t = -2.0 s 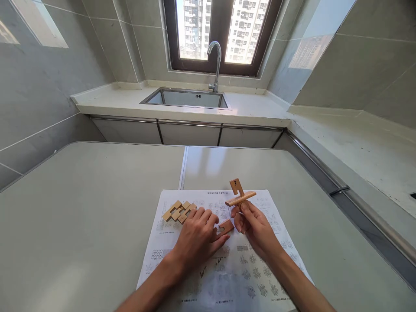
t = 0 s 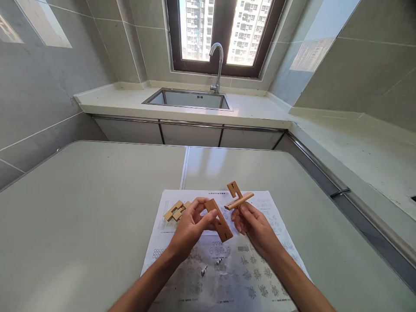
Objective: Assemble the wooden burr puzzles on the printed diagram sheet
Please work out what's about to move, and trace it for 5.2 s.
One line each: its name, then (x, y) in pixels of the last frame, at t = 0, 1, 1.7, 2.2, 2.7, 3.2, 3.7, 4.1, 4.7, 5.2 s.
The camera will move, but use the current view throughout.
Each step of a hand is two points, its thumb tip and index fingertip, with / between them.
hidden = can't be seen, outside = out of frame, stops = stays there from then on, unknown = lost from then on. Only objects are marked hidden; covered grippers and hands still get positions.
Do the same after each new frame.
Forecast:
dark wooden crossed slat puzzle: (239, 200) (237, 201) (231, 204) (230, 207) (229, 216) (230, 228) (250, 198) (265, 194) (265, 196) (265, 198)
dark wooden slotted slat: (219, 220) (224, 209) (227, 213) (228, 216) (236, 221) (239, 232) (253, 197) (266, 194) (268, 198) (266, 199)
left hand: (219, 210)/(214, 207) (215, 203)/(218, 208) (218, 207)/(220, 210) (219, 209)/(219, 212) (223, 212)/(221, 228) (226, 216)/(223, 231) (219, 207)/(221, 210) (232, 227)/(233, 232) (189, 198)/(192, 201) (190, 202)/(197, 206)
right hand: (241, 206)/(232, 209) (238, 208)/(230, 214) (233, 217)/(229, 229) (232, 221)/(228, 234) (234, 229)/(227, 244) (226, 251)/(224, 267) (249, 204)/(246, 212) (262, 196)/(265, 198) (265, 196)/(264, 198) (252, 203)/(252, 203)

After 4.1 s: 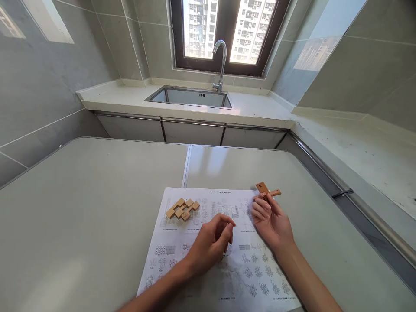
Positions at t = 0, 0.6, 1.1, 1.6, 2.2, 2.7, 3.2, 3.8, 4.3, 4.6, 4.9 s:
light wooden notched block: (175, 208) hidden hidden (199, 228) (205, 220) (212, 222) (215, 223) (215, 224) (216, 224) stops
light wooden notched block: (190, 211) (193, 210) (192, 214) (214, 226) (221, 224) (230, 213) (235, 212) (236, 223) (222, 223) (217, 223) (217, 222)
light wooden notched block: (183, 208) hidden hidden (208, 222) (213, 225) stops
left hand: (234, 225)/(235, 230) (191, 196)/(194, 199) (192, 200)/(199, 204) (206, 251)/(211, 206) (208, 238)/(208, 209) (216, 241)/(214, 210) (220, 243)/(217, 213) (220, 244)/(217, 213) (220, 242)/(218, 216) (221, 244)/(218, 215) (221, 246)/(218, 217)
right hand: (265, 196)/(268, 197) (267, 195)/(266, 198) (255, 202)/(254, 202) (228, 224)/(228, 212) (222, 238)/(219, 212) (236, 220)/(229, 202) (244, 204)/(235, 202) (247, 208)/(235, 215) (230, 222)/(225, 216) (225, 230)/(224, 221) (224, 229)/(223, 221)

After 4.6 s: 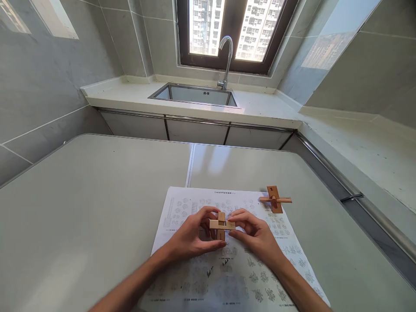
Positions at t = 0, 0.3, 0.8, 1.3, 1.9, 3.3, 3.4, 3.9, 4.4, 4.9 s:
light wooden notched block: (221, 228) (221, 229) (221, 231) (221, 231) (221, 231) (219, 224) (213, 214) stops
light wooden notched block: (222, 224) (222, 223) (223, 224) (222, 224) (221, 224) (218, 218) (212, 208) stops
light wooden notched block: (219, 227) (219, 227) (219, 227) (219, 227) (219, 227) (219, 227) (219, 227) (220, 227) (230, 212) (232, 214)
left hand: (226, 246)/(223, 216) (226, 248)/(223, 218) (226, 253)/(221, 219) (225, 254)/(221, 221) (227, 252)/(221, 221) (225, 242)/(217, 215) (220, 228)/(211, 206) (219, 225)/(212, 200) (220, 227)/(213, 201) (221, 228)/(214, 201)
right hand: (231, 232)/(229, 223) (229, 230)/(228, 222) (229, 230)/(228, 224) (228, 230)/(227, 223) (227, 230)/(226, 222) (227, 227)/(227, 215) (227, 227)/(229, 214) (222, 238)/(224, 230) (232, 219)/(231, 215) (236, 218)/(233, 215)

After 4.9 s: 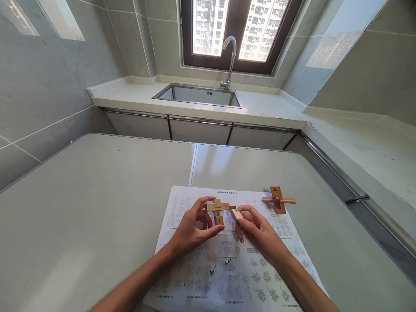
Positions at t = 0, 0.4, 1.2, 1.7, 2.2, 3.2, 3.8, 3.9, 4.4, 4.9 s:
light wooden notched block: (218, 212) (219, 215) (229, 248) (225, 231) (225, 228) (258, 196) (257, 193) stops
light wooden notched block: (218, 206) (219, 208) (229, 239) (224, 222) (223, 223) (257, 198) (257, 193) stops
light wooden notched block: (235, 213) (232, 226) (236, 249) (232, 228) (230, 228) (259, 201) (257, 195) stops
left hand: (224, 227)/(217, 200) (225, 231)/(219, 202) (232, 280)/(238, 237) (229, 254)/(229, 216) (228, 246)/(229, 214) (223, 229)/(224, 210) (218, 231)/(223, 234) (212, 234)/(216, 239) (213, 240)/(212, 252) (213, 238)/(211, 251)
right hand: (239, 217)/(236, 215) (237, 232)/(238, 223) (241, 259)/(237, 236) (238, 230)/(231, 226) (236, 225)/(234, 240) (258, 200)/(257, 200) (227, 226)/(225, 230) (227, 227)/(224, 232) (232, 227)/(225, 228) (234, 227)/(224, 231)

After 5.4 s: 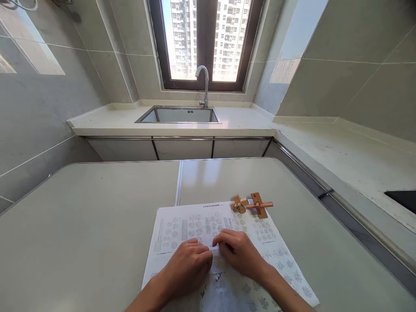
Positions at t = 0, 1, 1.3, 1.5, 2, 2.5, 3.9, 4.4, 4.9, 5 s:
right hand: (223, 242)/(213, 249) (222, 242)/(212, 249) (222, 243)/(212, 250) (222, 242)/(212, 249) (221, 242)/(212, 249) (222, 242)/(212, 249) (222, 242)/(211, 249) (223, 239)/(215, 245) (233, 220)/(232, 222) (233, 220)/(231, 222)

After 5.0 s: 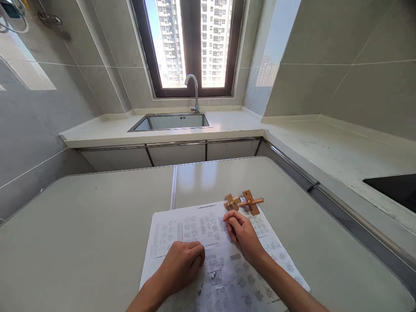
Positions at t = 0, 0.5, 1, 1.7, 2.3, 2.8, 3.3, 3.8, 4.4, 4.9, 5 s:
dark wooden crossed slat puzzle: (251, 202) (251, 202) (251, 202) (250, 201) (251, 201) (232, 211) (211, 237) (207, 245) (204, 245) (203, 241) (203, 238)
dark wooden slotted slat: (252, 202) (252, 202) (252, 202) (252, 202) (253, 201) (233, 212) (213, 237) (210, 245) (210, 244) (209, 240) (212, 236)
left hand: (192, 256)/(198, 268) (193, 255)/(198, 267) (192, 256)/(198, 267) (192, 255)/(199, 267) (192, 255)/(198, 267) (192, 257)/(199, 267) (190, 236)/(198, 230) (214, 281)/(202, 223) (210, 276)/(204, 226) (209, 269)/(201, 224) (206, 264)/(199, 222)
right hand: (227, 219)/(225, 222) (227, 218)/(227, 220) (236, 208)/(233, 214) (248, 200)/(242, 209) (247, 201)/(244, 207) (222, 221)/(221, 234) (211, 245)/(205, 260) (210, 254)/(216, 268) (210, 252)/(211, 265) (211, 249)/(213, 264) (212, 246)/(217, 263)

